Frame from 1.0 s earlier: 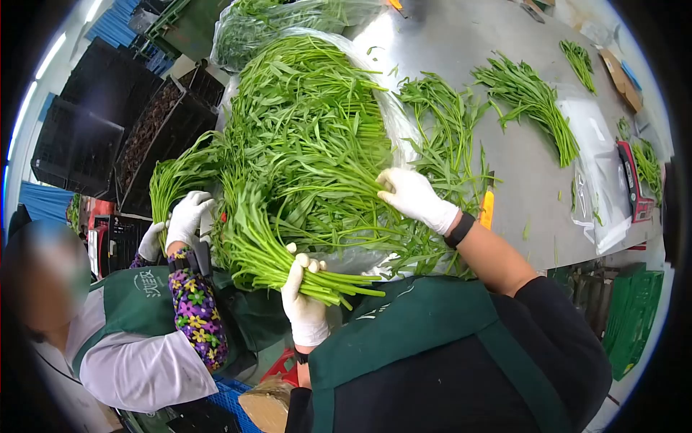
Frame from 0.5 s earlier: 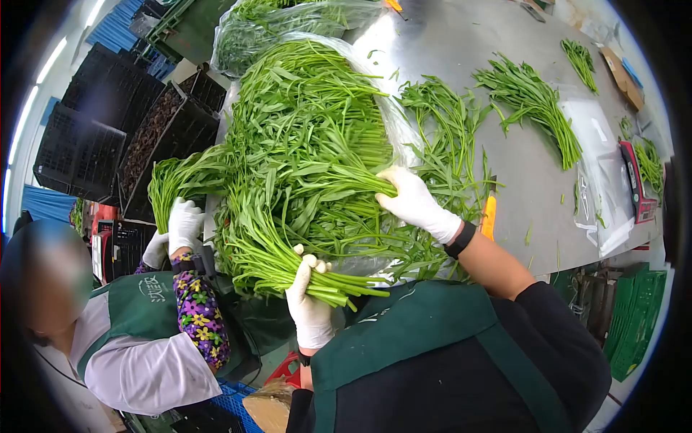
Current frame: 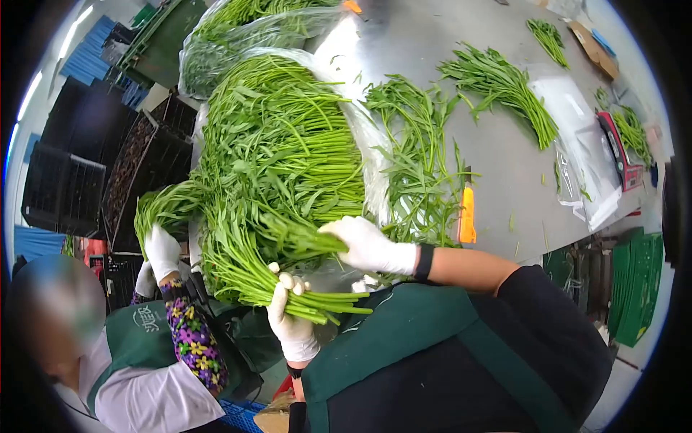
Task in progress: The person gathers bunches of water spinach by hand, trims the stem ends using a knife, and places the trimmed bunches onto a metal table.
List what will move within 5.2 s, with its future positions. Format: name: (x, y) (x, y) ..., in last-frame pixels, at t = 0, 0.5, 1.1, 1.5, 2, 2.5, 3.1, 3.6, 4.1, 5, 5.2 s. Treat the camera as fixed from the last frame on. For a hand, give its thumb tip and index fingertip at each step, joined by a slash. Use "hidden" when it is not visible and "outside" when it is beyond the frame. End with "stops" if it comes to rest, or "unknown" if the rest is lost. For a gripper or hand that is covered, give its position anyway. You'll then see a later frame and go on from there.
large bunch of water spinach: (257, 279) (217, 216) (295, 207) (341, 158) (504, 164) (558, 254) (556, 263) (579, 263) (560, 177) (493, 165) (516, 163)
small handful of water spinach: (301, 235) (408, 148) hidden hidden hidden hidden hidden hidden hidden hidden hidden
orange utility knife: (467, 211) (467, 211) (477, 217) (501, 203) (507, 234) (533, 284) (522, 298) (517, 307) (501, 282) (464, 230) (464, 230)
left hand: (279, 288)/(271, 265) (263, 309)/(261, 268) (303, 187)/(302, 173) (365, 144)/(366, 135) (519, 149)/(525, 156) (567, 248)/(569, 254) (560, 268)/(561, 272) (572, 279)/(574, 273) (550, 267)/(556, 248) (446, 230)/(442, 212) (476, 263)/(467, 210)
right hand: (341, 253)/(323, 229) (423, 179)/(433, 162) (469, 194)/(479, 184) (497, 210)/(507, 195) (490, 233)/(507, 220) (536, 277)/(546, 277) (527, 302)/(533, 301) (524, 315)/(531, 307) (519, 236)/(517, 217) (449, 203)/(440, 194) (482, 204)/(474, 195)

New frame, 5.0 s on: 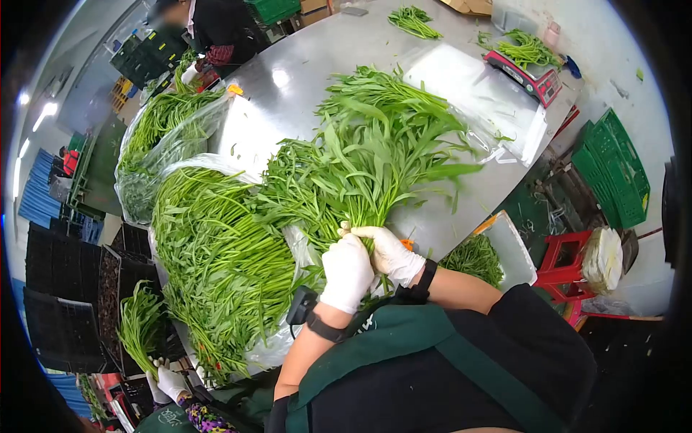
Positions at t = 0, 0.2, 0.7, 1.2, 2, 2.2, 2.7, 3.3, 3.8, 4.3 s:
large bunch of water spinach: (373, 179) (384, 168) (382, 170) (375, 181) (388, 171) (382, 102) (382, 82) (383, 90) (371, 95) (371, 95)
orange utility knife: (404, 245) (404, 245) (404, 245) (404, 245) (404, 245) (404, 245) (404, 245) (404, 245) (370, 239) (346, 179)
left hand: (362, 254)/(349, 241) (389, 270)/(362, 231) (350, 218)/(353, 205) (361, 238)/(369, 229) (347, 250)/(357, 227) (317, 224)/(304, 193) (288, 236)/(281, 218) (304, 236)/(299, 218) (298, 297)/(291, 277) (333, 278)/(317, 256)
right hand: (353, 231)/(343, 227) (375, 217)/(364, 215) (416, 230)/(398, 221) (422, 233)/(405, 219) (438, 178)/(425, 164) (424, 88)/(412, 78) (414, 90)/(411, 83) (419, 95)/(418, 75) (366, 245)/(356, 229) (336, 191)/(343, 172)

